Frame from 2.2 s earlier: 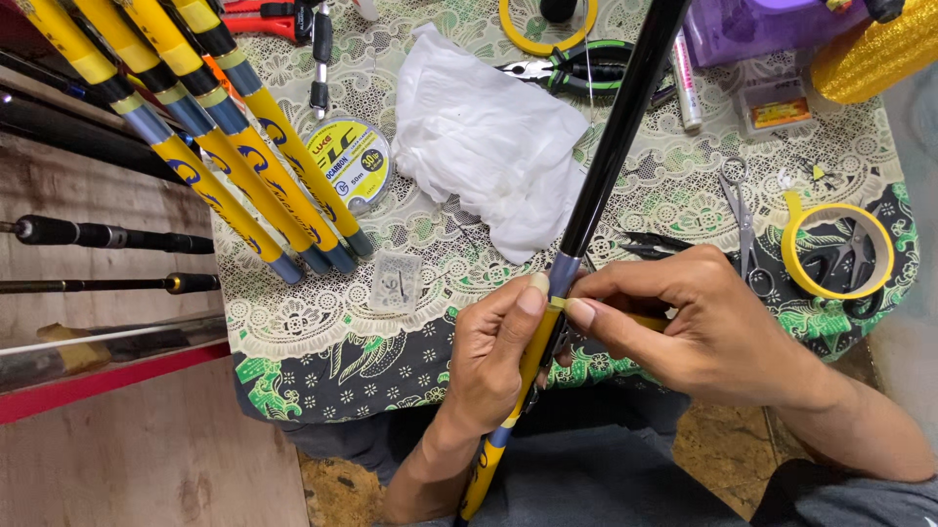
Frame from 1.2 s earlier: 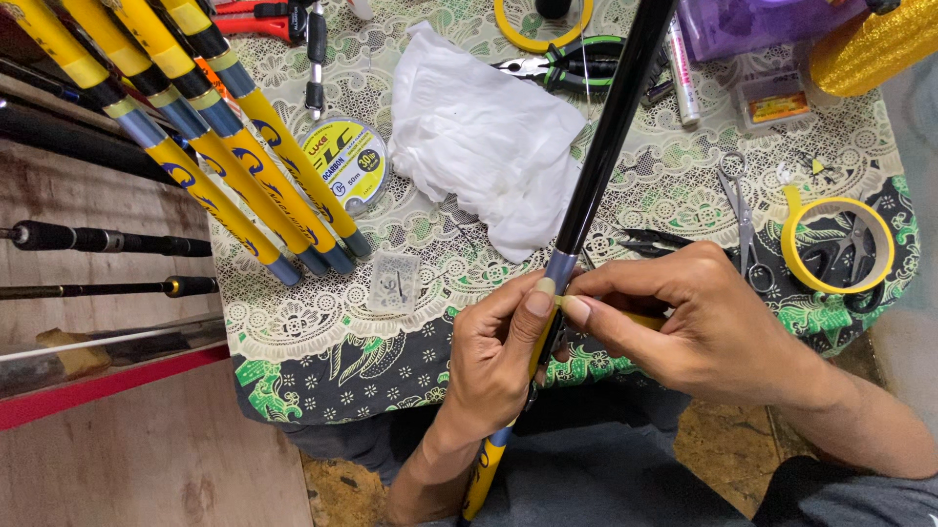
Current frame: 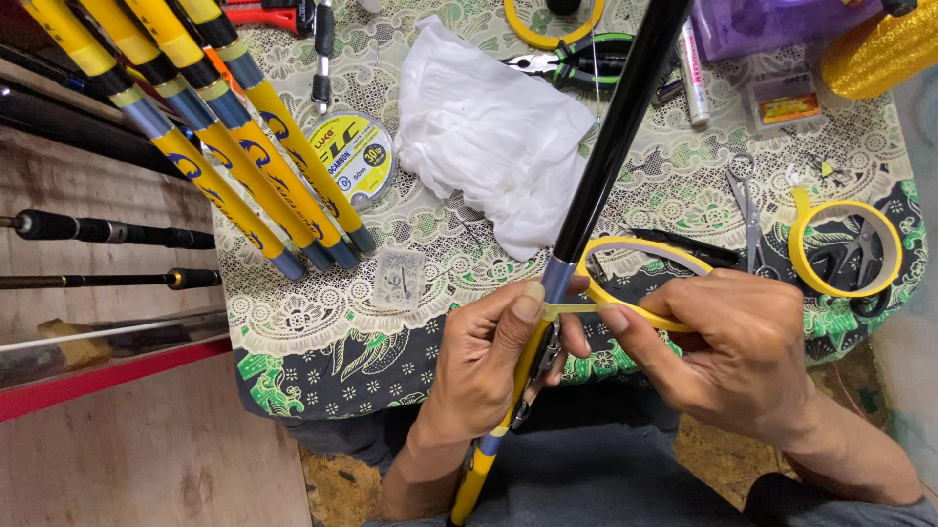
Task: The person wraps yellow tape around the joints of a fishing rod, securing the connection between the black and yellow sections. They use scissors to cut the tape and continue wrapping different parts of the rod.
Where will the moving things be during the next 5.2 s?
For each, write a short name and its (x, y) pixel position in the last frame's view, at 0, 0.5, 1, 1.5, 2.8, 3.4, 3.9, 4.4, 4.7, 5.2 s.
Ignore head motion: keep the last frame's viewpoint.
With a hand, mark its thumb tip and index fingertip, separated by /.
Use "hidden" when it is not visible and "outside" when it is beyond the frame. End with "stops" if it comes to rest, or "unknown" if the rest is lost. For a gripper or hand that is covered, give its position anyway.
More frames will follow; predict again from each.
yellow and black fishing rod: (557, 278) (558, 280) (565, 282) (575, 290) (578, 290) (575, 282) (581, 295) (580, 299) stops
narrow yellow tape roll: (648, 284) (644, 291) (648, 294) (654, 298) (651, 296) (662, 300) (657, 301) stops
left hand: (534, 298)/(588, 285) (552, 309)/(585, 285) (541, 299)/(596, 285) (556, 309)/(598, 302) (559, 310)/(607, 306) (563, 301)/(605, 296) (564, 311)/(614, 310) (564, 314)/(597, 318) (566, 326)/(578, 311) (561, 314)/(577, 325)
right hand: (611, 309)/(645, 333) (611, 318)/(645, 342) (614, 325)/(654, 351) (617, 325)/(659, 354) (610, 323)/(647, 350) (625, 325)/(675, 360) (620, 324)/(652, 355) (620, 336)/(655, 363) stops

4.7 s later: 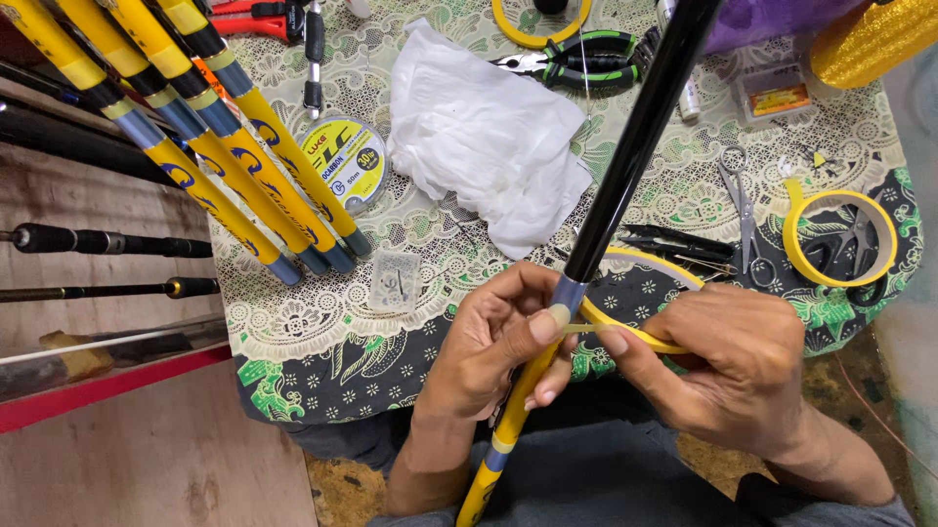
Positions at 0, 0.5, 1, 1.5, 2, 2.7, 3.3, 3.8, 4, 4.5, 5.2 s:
yellow and black fishing rod: (567, 296) (571, 297) (577, 302) (575, 302) (576, 294) (561, 289) (563, 296) (514, 278) (516, 277) (540, 280) (557, 285)
narrow yellow tape roll: (643, 300) (643, 299) (640, 303) (649, 305) (642, 295) (626, 285) (597, 290) (566, 287) (569, 294) (580, 299) (548, 284)
black thread snips: (679, 243) (679, 243) (679, 243) (679, 243) (679, 243) (679, 243) (679, 243) (685, 239) (682, 241) (684, 215) (580, 287)
left hand: (555, 321)/(567, 306) (549, 309)/(567, 320) (556, 314)/(561, 323) (578, 339)/(558, 329) (578, 325)/(579, 302) (585, 305)/(582, 301) (590, 317)/(586, 318) (544, 300)/(536, 302) (548, 299)/(538, 302) (571, 307)/(562, 300) (576, 319)/(571, 312)
right hand: (607, 331)/(648, 356) (604, 329)/(652, 358) (612, 330)/(666, 368) (610, 335)/(668, 372) (616, 326)/(644, 355) (600, 306)/(603, 336) (601, 320)/(587, 324) (692, 255)/(699, 229) (669, 258)/(698, 246) (682, 241)/(675, 199) (605, 301)/(656, 279)

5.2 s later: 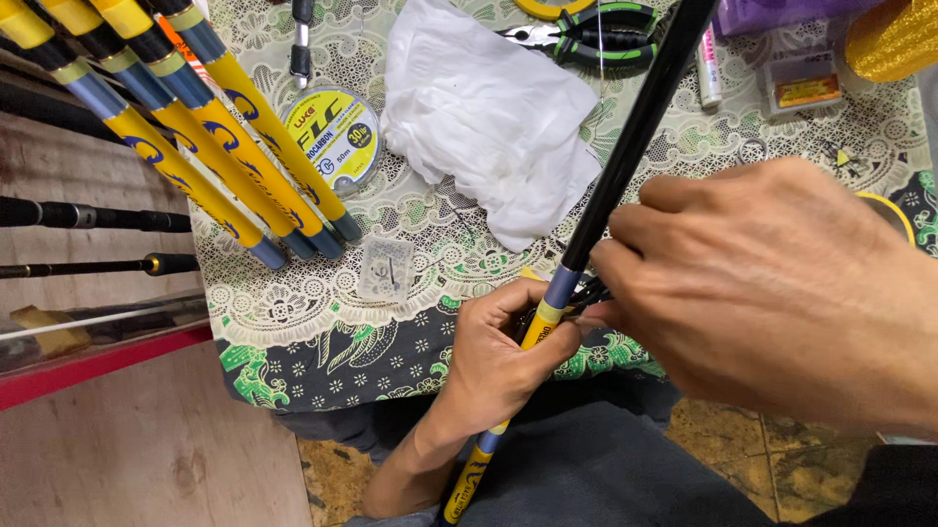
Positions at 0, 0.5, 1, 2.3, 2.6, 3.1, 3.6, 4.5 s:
yellow and black fishing rod: (561, 287) (553, 286) (535, 276) (602, 291) (611, 284) (608, 288) (601, 290) (563, 286)
narrow yellow tape roll: (552, 287) (530, 275) (582, 294) (709, 153) (717, 151) (714, 153) (698, 163) (664, 234)
black thread snips: (588, 294) (611, 296) (671, 234) hidden hidden hidden hidden (701, 237)
left hand: (580, 324)/(575, 317) (584, 321)/(580, 307) (575, 307)/(564, 303) (588, 311)/(599, 326) (595, 303)/(615, 320) (596, 306)/(613, 331) (598, 300)/(610, 334) (530, 274)/(589, 313)
right hand: (614, 309)/(672, 290) (594, 324)/(692, 290) (662, 256)/(682, 220) (655, 206)/(726, 213) (653, 193)/(733, 200) (655, 197)/(730, 205) (650, 211)/(717, 217) (724, 238)/(678, 229)

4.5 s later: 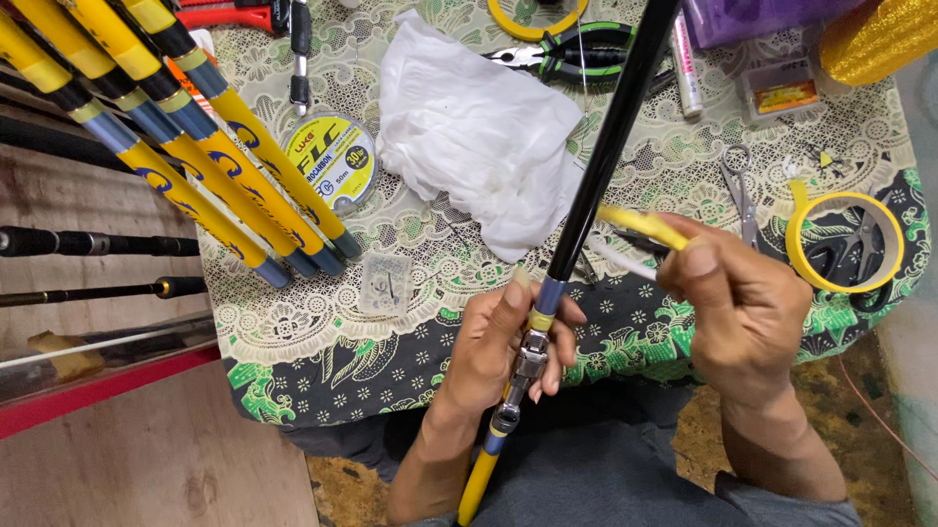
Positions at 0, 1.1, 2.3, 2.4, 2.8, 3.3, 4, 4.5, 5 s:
yellow and black fishing rod: (550, 296) (568, 312) (543, 313) (542, 316) (532, 338) (533, 325) (553, 338) (557, 341) (552, 334)
narrow yellow tape roll: (642, 243) (641, 297) (636, 296) (636, 293) (637, 278) (643, 284) (635, 297) (628, 301) (619, 298)
left hand: (517, 285)/(577, 321) (551, 305)/(576, 331) (534, 289)/(555, 342) (533, 290)/(555, 346) (520, 305)/(550, 374) (538, 326)/(528, 338) (539, 318)/(585, 352) (552, 326)/(578, 356) (569, 328)/(566, 367)
right hand: (696, 245)/(657, 237) (591, 314)/(594, 314) (621, 330)/(605, 326) (625, 329)/(658, 356) (607, 308)/(669, 356) (618, 310)/(662, 351) (607, 332)/(650, 370) (605, 333)/(667, 377) (598, 328)/(651, 370)

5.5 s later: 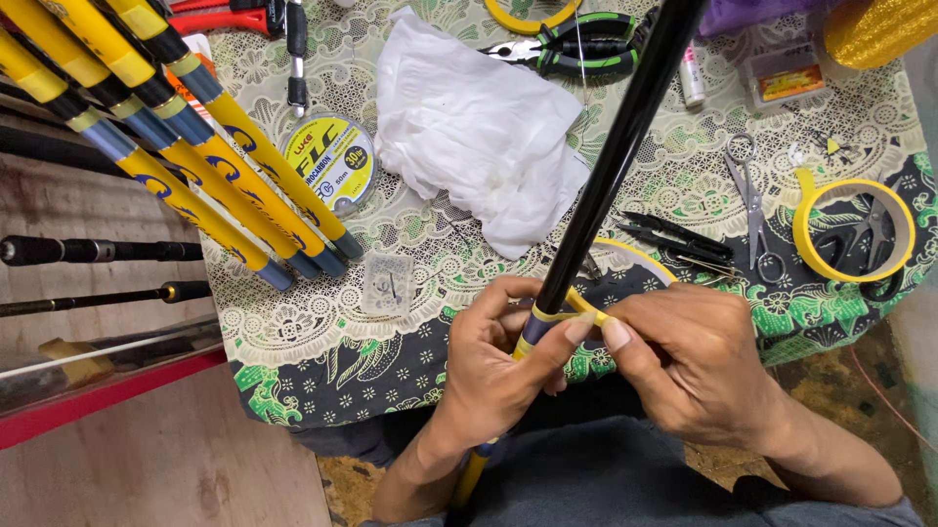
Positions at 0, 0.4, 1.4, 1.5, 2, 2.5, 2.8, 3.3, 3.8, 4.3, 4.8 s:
yellow and black fishing rod: (536, 328) (525, 330) (515, 335) (519, 335) (537, 335) (525, 327) (485, 318) (512, 321) (547, 327) (548, 343) (556, 341)
narrow yellow tape roll: (620, 283) (595, 332) (586, 322) (589, 325) (615, 342) (590, 318) (553, 303) (588, 313) (687, 243) stops
black thread snips: (679, 239) (679, 239) (684, 218) (685, 229) (590, 299) (659, 269) (684, 227) (696, 248) stops
left hand: (583, 326)/(557, 304) (568, 318)/(562, 317) (562, 330)/(553, 323) (568, 331)/(559, 324) (581, 334)/(575, 319) (573, 324)/(565, 317) (531, 313)/(523, 310) (561, 323)/(551, 293) (504, 302)/(537, 248) (485, 296)/(571, 251) (491, 286)/(579, 247)
right hand: (611, 325)/(631, 360) (667, 267)/(664, 251) (688, 252)/(690, 208) (681, 252)/(671, 213) (579, 344)/(645, 278) (627, 314)/(667, 240) (660, 252)/(681, 211) (617, 358)/(603, 354) (608, 321)/(605, 277) (556, 332)/(521, 325) (590, 326)/(541, 321)

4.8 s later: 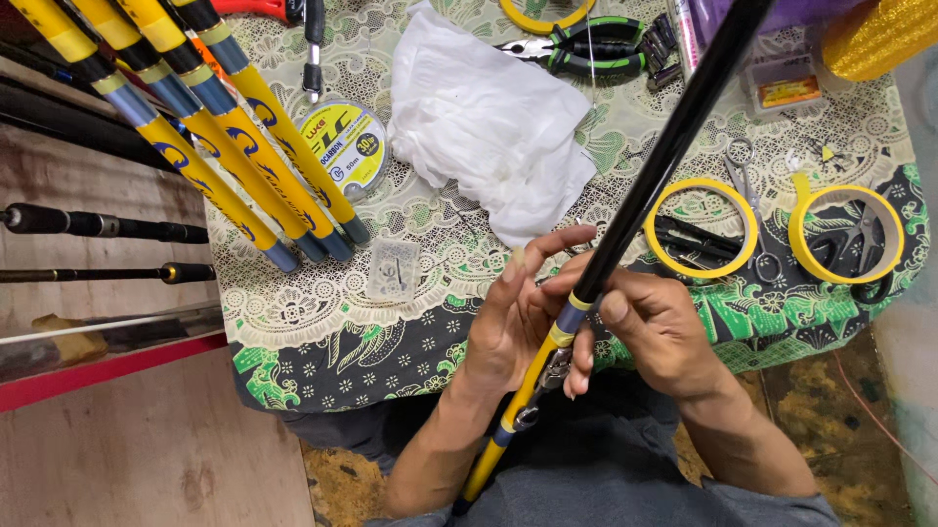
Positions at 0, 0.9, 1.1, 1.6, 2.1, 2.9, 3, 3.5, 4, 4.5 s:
yellow and black fishing rod: (570, 318) (549, 316) (528, 344) (500, 398) (517, 419) (546, 374) (544, 374) (517, 417) (483, 437) (486, 434)
left hand: (509, 262)/(592, 232) (515, 343)/(548, 339) (497, 363)/(522, 356) (471, 406)/(503, 410) (485, 400)/(524, 448) (507, 397)/(540, 382) (507, 400)/(538, 376) (485, 435)/(511, 412) (448, 437)/(478, 428) (502, 472)/(495, 410)
right hand: (607, 300)/(557, 298) (586, 250)/(562, 237) (625, 192)/(596, 187) outside/(763, 22) outside/(845, 17) (624, 234)/(610, 240) (601, 254)/(590, 255) (725, 210)/(688, 211) (836, 166)/(770, 125) (827, 171)/(808, 169)

